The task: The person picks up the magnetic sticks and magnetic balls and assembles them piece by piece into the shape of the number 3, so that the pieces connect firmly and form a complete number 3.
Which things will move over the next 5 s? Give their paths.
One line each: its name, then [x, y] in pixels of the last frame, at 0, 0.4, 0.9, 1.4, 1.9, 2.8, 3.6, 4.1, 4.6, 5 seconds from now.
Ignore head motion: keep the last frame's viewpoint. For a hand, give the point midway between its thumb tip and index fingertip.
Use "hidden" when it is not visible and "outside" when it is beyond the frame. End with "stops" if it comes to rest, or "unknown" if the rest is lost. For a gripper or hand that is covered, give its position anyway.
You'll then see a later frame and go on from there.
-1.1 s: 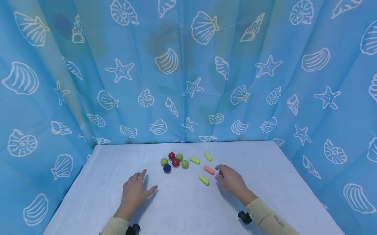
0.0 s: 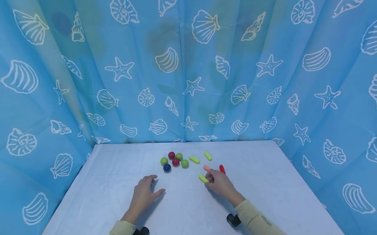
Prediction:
yellow-green magnetic stick: [204, 180] [202, 181] [200, 184] [195, 188] [191, 191] [184, 195] stops
left hand: [165, 180] [168, 183] [172, 185] [177, 187] [181, 189] [184, 192] stops
right hand: [208, 179] [206, 180] [204, 182] [201, 186] [198, 189] [191, 192] [190, 192] [191, 188] [193, 176] [192, 168]

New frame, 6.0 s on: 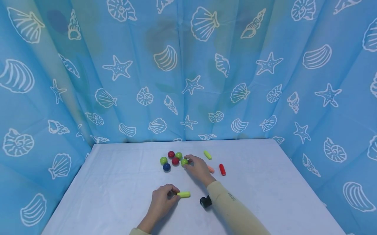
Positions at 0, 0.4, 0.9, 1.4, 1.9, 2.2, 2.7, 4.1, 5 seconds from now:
green magnetic ball: [184, 163] [185, 164] [185, 167] [186, 171] [188, 175] [189, 177] [191, 180] [192, 190] [192, 191]
right hand: [187, 160] [187, 161] [188, 165] [189, 168] [191, 172] [192, 175] [193, 178] [194, 187] [194, 187]

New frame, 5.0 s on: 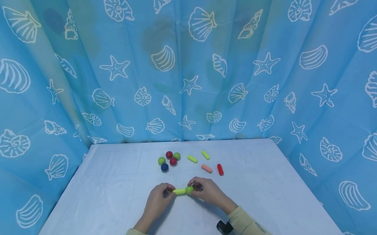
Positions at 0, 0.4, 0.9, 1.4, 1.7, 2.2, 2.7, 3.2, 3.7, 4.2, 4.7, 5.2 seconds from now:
dark blue magnetic ball: [164, 168] [164, 168] [164, 168] [164, 168] [164, 168] [164, 168] [164, 168] [164, 168] [164, 168] [164, 170] [164, 174] [164, 180]
left hand: [179, 188] [177, 185] [171, 181] [167, 175] [165, 171] [165, 167] [167, 166] [169, 165] [169, 165] [169, 167] [169, 171] [169, 176]

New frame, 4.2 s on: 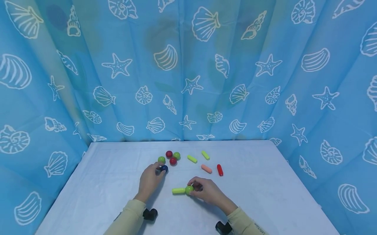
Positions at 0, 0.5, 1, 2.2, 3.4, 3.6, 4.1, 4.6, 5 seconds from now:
dark blue magnetic ball: [164, 170] [164, 174] [164, 179] [167, 189] [168, 191] [168, 190] [168, 190] [169, 190] hidden
left hand: [169, 167] [169, 171] [169, 175] [171, 185] [173, 186] [173, 187] [174, 184] [183, 183] [190, 184]

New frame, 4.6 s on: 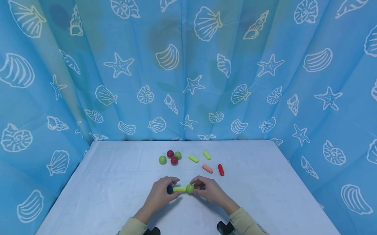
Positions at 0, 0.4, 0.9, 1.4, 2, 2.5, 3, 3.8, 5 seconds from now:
salmon pink magnetic stick: [207, 168] [207, 168] [207, 168] [207, 168] [207, 168] [207, 168] [207, 168] [203, 172] [198, 180]
left hand: [184, 183] [191, 184] stops
right hand: [194, 185] [194, 185] [195, 185] [195, 185] [204, 175] [210, 166] [209, 165] [204, 170] [198, 178]

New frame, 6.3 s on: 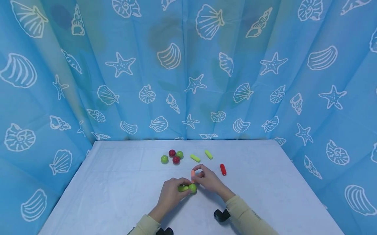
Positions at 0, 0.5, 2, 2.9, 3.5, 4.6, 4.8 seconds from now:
right hand: [195, 172] [195, 173] [195, 173] [196, 165] [192, 158] [184, 153] [183, 153]

